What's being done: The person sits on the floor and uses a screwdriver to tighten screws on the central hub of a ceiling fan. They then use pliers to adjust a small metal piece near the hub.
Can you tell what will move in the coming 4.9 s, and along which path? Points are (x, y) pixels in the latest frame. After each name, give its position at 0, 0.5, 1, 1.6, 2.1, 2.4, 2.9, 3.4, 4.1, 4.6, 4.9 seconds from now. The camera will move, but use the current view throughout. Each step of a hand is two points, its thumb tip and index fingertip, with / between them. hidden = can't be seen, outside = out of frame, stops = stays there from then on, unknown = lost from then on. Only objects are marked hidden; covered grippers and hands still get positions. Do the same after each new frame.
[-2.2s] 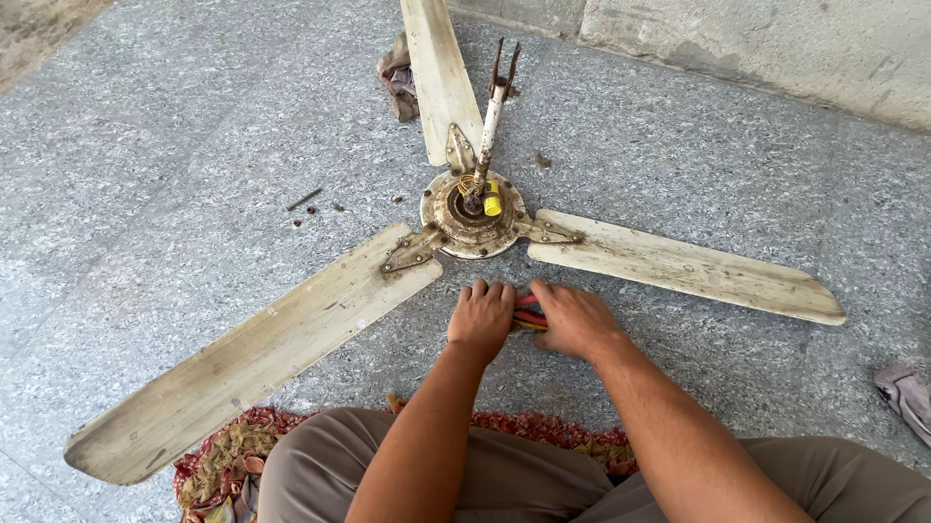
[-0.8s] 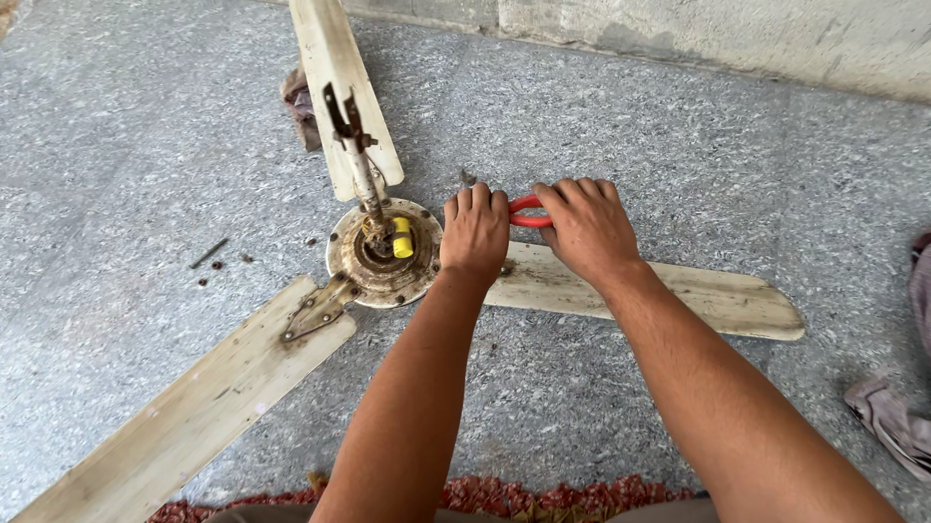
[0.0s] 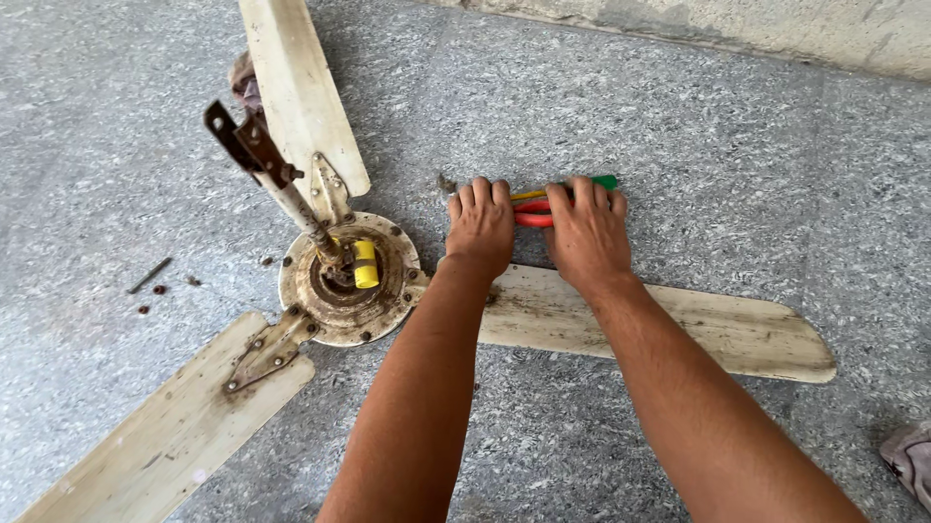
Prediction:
red-handled pliers: (529, 214) (538, 218) (535, 216) (553, 240) stops
left hand: (499, 225)/(496, 193) (519, 243)/(504, 207) (506, 228)/(510, 209) (502, 254)/(480, 211) (424, 300)/(397, 254) (356, 323)/(323, 278) (275, 341)/(240, 303) (241, 322)/(208, 288) (219, 299)/(214, 276) (223, 302)/(200, 285) (228, 297)/(215, 287)
right hand: (554, 231)/(553, 188) (550, 244)/(563, 196) (552, 244)/(554, 196) (513, 260)/(519, 198) (439, 301)/(435, 241) (375, 338)/(358, 275) (305, 348)/(284, 291) (250, 333)/(236, 286) (245, 282)/(225, 253) (265, 280)/(251, 275) (266, 275)/(254, 265)

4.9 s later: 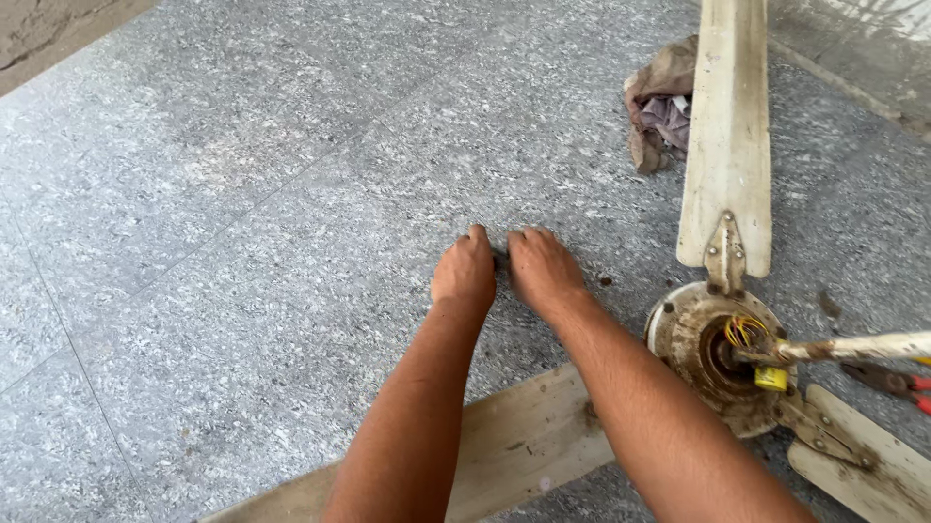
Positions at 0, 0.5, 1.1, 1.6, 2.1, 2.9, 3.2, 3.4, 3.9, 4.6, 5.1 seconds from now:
thin threaded metal rod: hidden (550, 257) (640, 313) (740, 392) (754, 434) (741, 439) (763, 450) (782, 443) (834, 462) outside (896, 461)
left hand: (482, 262)/(474, 247) (490, 274)/(491, 271) (594, 326)/(591, 308) (664, 414)/(663, 389) (650, 439)/(658, 430) (609, 435)/(621, 414) (594, 426)/(606, 410) (602, 435)/(617, 413) (708, 463)/(709, 388) (794, 421)/(792, 339) (708, 407)/(698, 336)
right hand: (525, 259)/(515, 244) (558, 275)/(569, 261) (634, 324)/(646, 259) (706, 391)/(725, 338) (718, 428)/(733, 389) (713, 438)/(720, 396) (726, 438)/(740, 399) (746, 421)/(756, 391) (795, 413)/(799, 396) (911, 435)/(925, 419) (889, 399)/(896, 382)

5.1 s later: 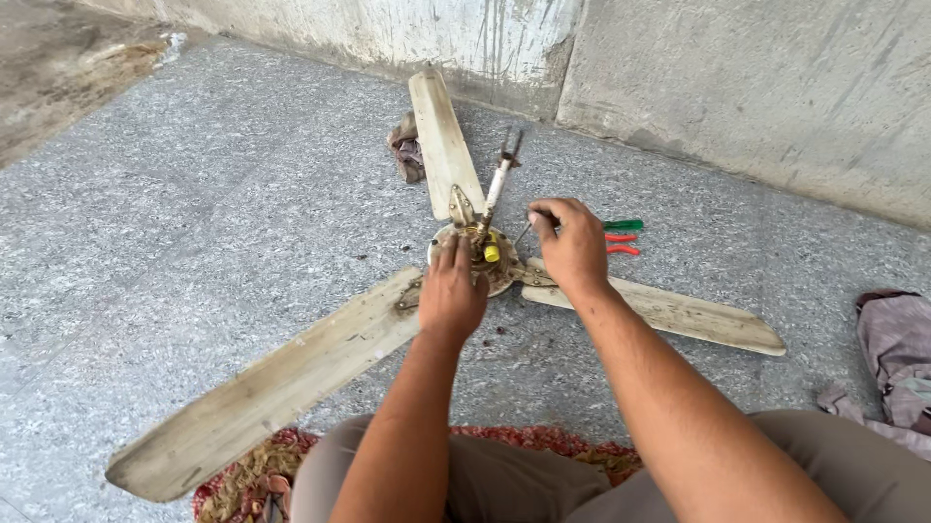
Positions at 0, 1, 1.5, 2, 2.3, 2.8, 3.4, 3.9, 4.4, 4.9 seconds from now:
thin threaded metal rod: (524, 232) (503, 269) (523, 272) (509, 264) (504, 263) (503, 271) stops
small rusty nut: (500, 330) hidden hidden (480, 281) (483, 268) (483, 275) (490, 276) (493, 279) (489, 273) (487, 274)
left hand: (482, 273)/(460, 233) (502, 335)/(500, 319) (492, 337)/(494, 335) (482, 287)/(481, 280) (482, 276)/(482, 266) (480, 282)/(481, 273) (485, 282)/(486, 271) (494, 284)/(486, 267) (483, 278)/(482, 270) (482, 276)/(486, 271)
right hand: (531, 216)/(533, 207) (509, 269)/(506, 254) (521, 276)/(519, 265) (534, 265)/(529, 256) (530, 264)/(525, 254) (525, 271)/(521, 262) (517, 272)/(512, 264) stops

